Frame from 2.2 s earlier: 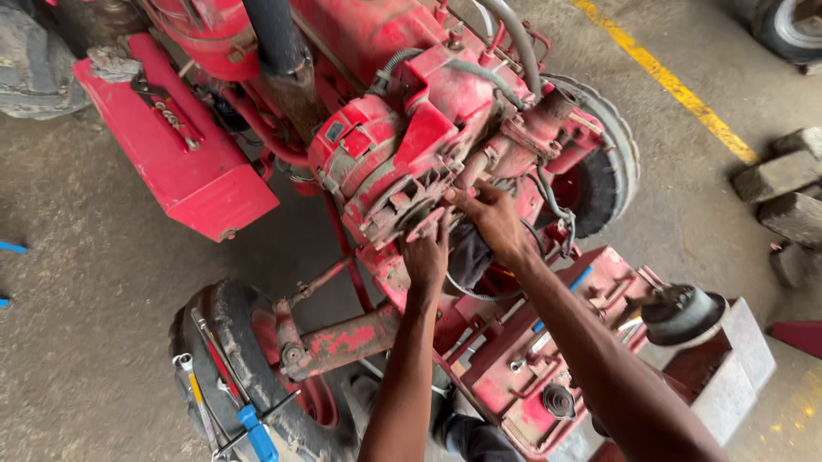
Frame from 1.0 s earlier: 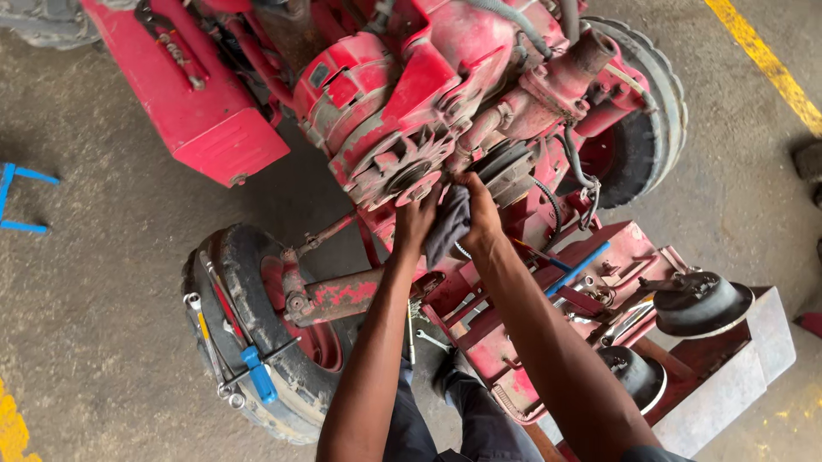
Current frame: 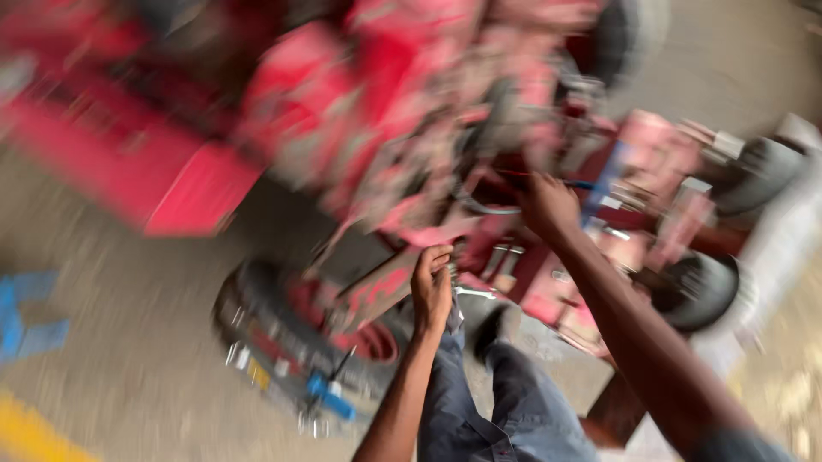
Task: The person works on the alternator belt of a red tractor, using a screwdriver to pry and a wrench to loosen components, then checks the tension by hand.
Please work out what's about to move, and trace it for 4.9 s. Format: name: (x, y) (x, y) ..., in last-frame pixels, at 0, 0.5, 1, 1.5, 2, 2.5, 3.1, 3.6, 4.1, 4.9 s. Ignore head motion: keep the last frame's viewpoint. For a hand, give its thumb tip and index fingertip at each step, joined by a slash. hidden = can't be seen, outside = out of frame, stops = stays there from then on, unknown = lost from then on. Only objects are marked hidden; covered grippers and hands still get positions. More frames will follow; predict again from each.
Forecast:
long flathead screwdriver with blue handle: (298, 382) (298, 382) (293, 408) (451, 278) (458, 246) (451, 248) (452, 261) (448, 255) (449, 262) (444, 266)
left hand: (438, 267)/(440, 249) (295, 338)/(280, 346) (322, 379)/(302, 387) (454, 291)/(452, 293) (461, 259)/(458, 267) (453, 241)/(455, 248) (454, 242)/(456, 250) (449, 235)/(450, 247) stops
right hand: (518, 196)/(523, 190) (396, 374)/(391, 367) (380, 412)/(376, 397) (458, 328)/(445, 328) (453, 294)/(453, 280) (477, 298)/(480, 281) (472, 294)/(472, 277) (462, 280)/(471, 259) (458, 272)/(460, 255) (461, 276)/(472, 263)

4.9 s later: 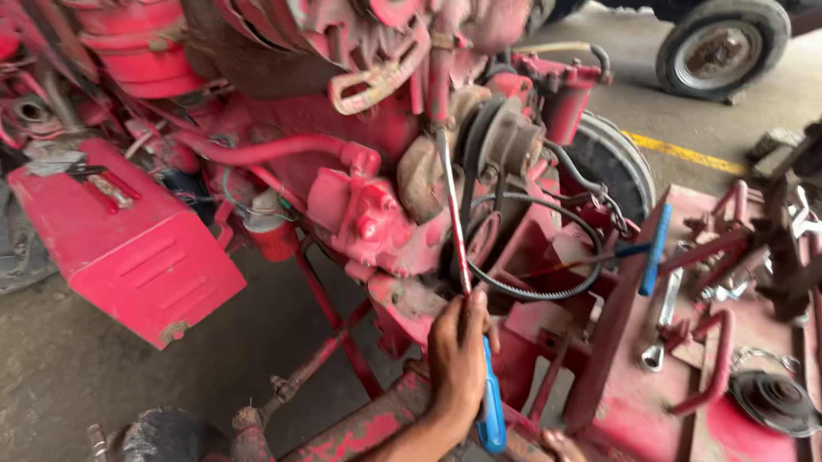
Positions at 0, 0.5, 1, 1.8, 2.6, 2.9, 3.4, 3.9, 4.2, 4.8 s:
long flathead screwdriver with blue handle: (465, 282) (473, 291) (467, 278) (363, 337) (277, 160) (289, 180) (315, 199) (317, 218) (296, 202) (495, 370)
left hand: (476, 289)/(487, 323) (478, 288)/(490, 323) (480, 294)/(489, 326) (388, 341)/(409, 391) (328, 150)/(341, 175) (360, 168)/(348, 187) (363, 203)/(330, 204) (365, 217)/(339, 229) (331, 204)/(336, 220) (512, 387)/(508, 453)
right hand: (522, 411)/(536, 388) (519, 401)/(526, 378) (543, 424)/(536, 401) (491, 64)/(497, 51) (461, 77)/(447, 51) (448, 24)/(446, 63) (436, 34)/(439, 60) (442, 57)/(439, 87) (455, 14)/(457, 58) outside

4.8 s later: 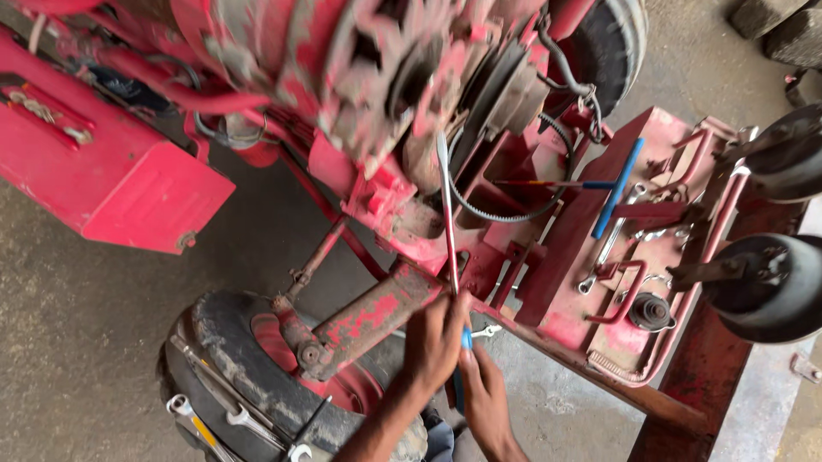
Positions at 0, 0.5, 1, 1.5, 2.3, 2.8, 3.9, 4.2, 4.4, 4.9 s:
long flathead screwdriver with blue handle: (453, 272) (451, 262) (429, 261) (407, 248) (345, 265) (344, 263) (351, 216) (322, 238) (330, 220) (320, 202)
dark grey cloth rag: hidden hidden (396, 376) (346, 346) (295, 306) (297, 304) (272, 296) (263, 293) (259, 289) hidden
left hand: (466, 297)/(462, 323) (462, 280)/(459, 312) (436, 279)/(429, 314) (410, 260)/(398, 293) (366, 236)/(351, 269) (364, 229)/(349, 257) (345, 217)/(337, 264) (337, 214)/(333, 267) (331, 219)/(325, 268) (315, 214)/(311, 248)
right hand: (465, 356)/(449, 359) (459, 340)/(444, 356) (426, 350)/(411, 352) (394, 323)/(372, 335) (309, 326)/(332, 309) (316, 361)/(329, 338) (298, 287)/(297, 290) (268, 305)/(328, 278) (274, 282)/(324, 258) (273, 262)/(312, 238)

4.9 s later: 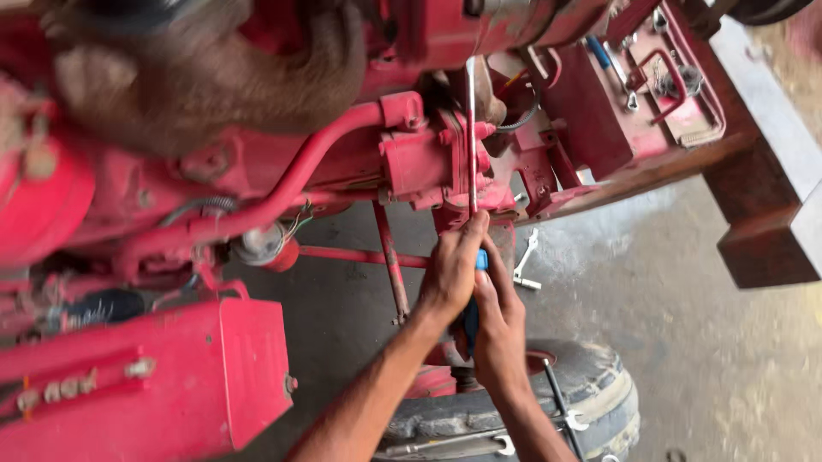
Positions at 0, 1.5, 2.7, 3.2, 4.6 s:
long flathead screwdriver with blue handle: (473, 205) (483, 211) (482, 188) (484, 189) (463, 204)
left hand: (481, 216)/(482, 255) (490, 209)/(492, 252) (485, 202)/(496, 233) (456, 47)/(451, 31) (463, 70)/(451, 76)
right hand: (486, 278)/(485, 242) (487, 269)/(488, 233) (490, 262)/(494, 232) (501, 267)/(500, 234) (470, 257)/(472, 227)

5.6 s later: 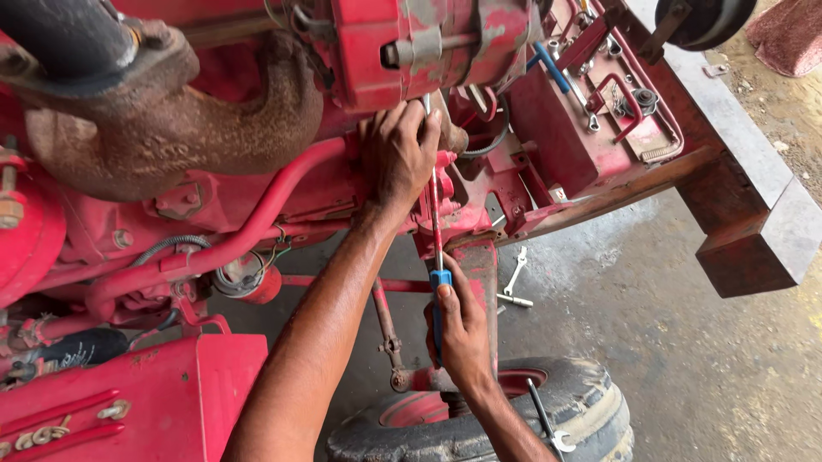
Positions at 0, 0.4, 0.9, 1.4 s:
left hand: (438, 114)/(422, 123) (436, 109)/(421, 123) (439, 106)/(425, 120) (439, 93)/(424, 110)
right hand: (444, 286)/(441, 256) (443, 286)/(441, 255) (437, 282)/(435, 299) (439, 268)/(439, 279)

